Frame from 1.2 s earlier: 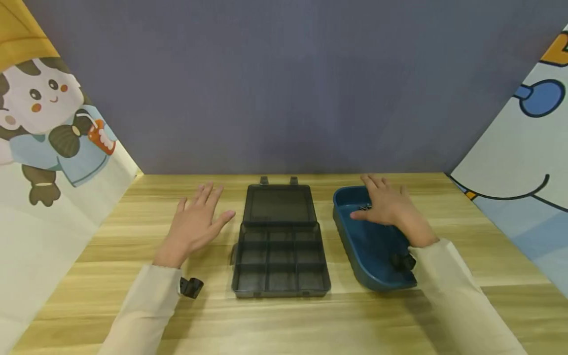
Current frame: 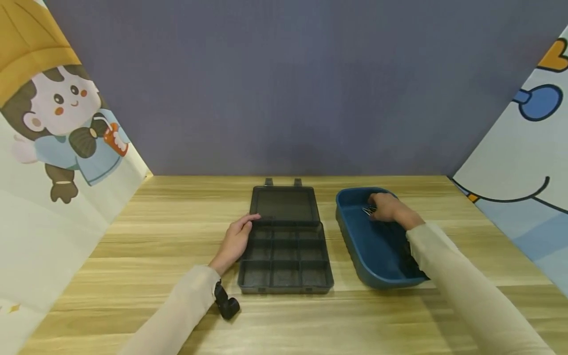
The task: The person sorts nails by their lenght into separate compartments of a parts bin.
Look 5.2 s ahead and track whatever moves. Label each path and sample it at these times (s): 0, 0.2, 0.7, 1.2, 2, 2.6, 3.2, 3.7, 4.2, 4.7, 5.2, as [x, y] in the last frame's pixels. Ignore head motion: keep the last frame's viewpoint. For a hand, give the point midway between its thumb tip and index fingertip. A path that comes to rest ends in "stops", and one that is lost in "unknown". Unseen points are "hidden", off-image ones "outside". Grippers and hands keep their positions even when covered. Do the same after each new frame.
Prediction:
silver metal nail: hidden hidden hidden hidden hidden hidden [363, 209] [360, 206] [352, 205] [336, 213] [319, 229]
right hand: [372, 211] [374, 211] [377, 213] [377, 215] [376, 214] [377, 216] [375, 215] [370, 209] [361, 209] [345, 218] [327, 233]

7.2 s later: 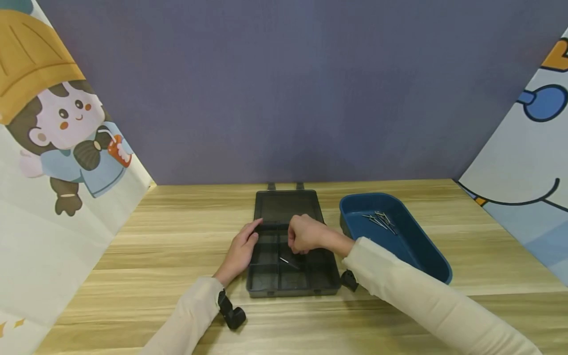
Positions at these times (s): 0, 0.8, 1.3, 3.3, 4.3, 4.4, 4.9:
right hand: [296, 252] [328, 235] [357, 227] [388, 222] stops

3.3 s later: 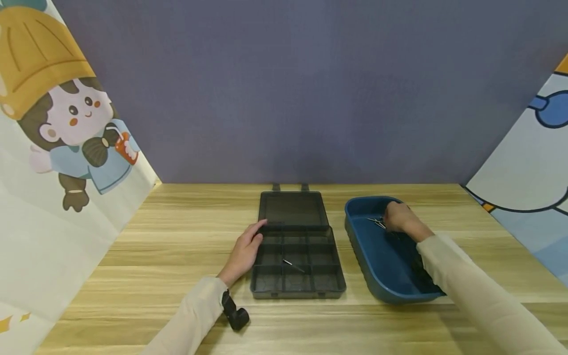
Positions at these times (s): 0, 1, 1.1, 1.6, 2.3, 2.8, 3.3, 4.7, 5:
silver metal nail: hidden hidden hidden [386, 219] [384, 220] [370, 225] [346, 226] [295, 247] [293, 248]
right hand: [394, 225] [395, 227] [396, 227] [395, 225] [391, 223] [377, 229] [352, 231] [299, 250] [297, 250]

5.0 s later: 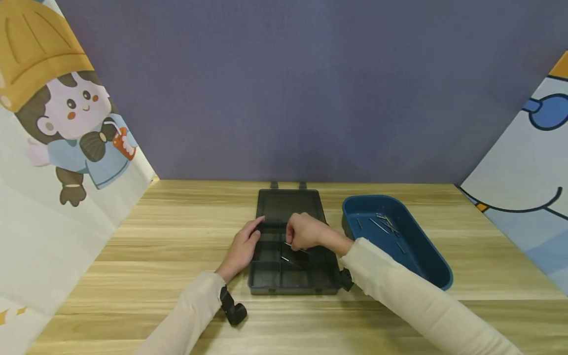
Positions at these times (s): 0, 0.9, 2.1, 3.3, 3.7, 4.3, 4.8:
right hand: [295, 247] [313, 235] [381, 221] [387, 224] [384, 225] stops

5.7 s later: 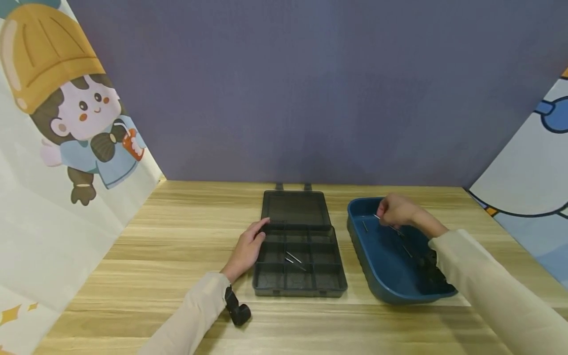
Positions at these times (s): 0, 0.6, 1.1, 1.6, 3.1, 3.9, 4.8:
silver metal nail: [378, 217] [368, 221] [352, 225] [332, 228] [295, 249] [296, 256] [296, 256]
right hand: [384, 222] [376, 226] [358, 229] [338, 233] [298, 251] [306, 245] [360, 230]

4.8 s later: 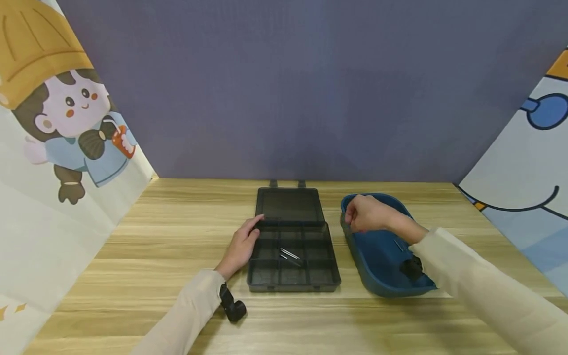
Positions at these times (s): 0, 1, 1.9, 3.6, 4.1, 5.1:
silver metal nail: hidden hidden hidden hidden [379, 213] [356, 214]
right hand: [353, 226] [380, 224] [386, 223] unknown

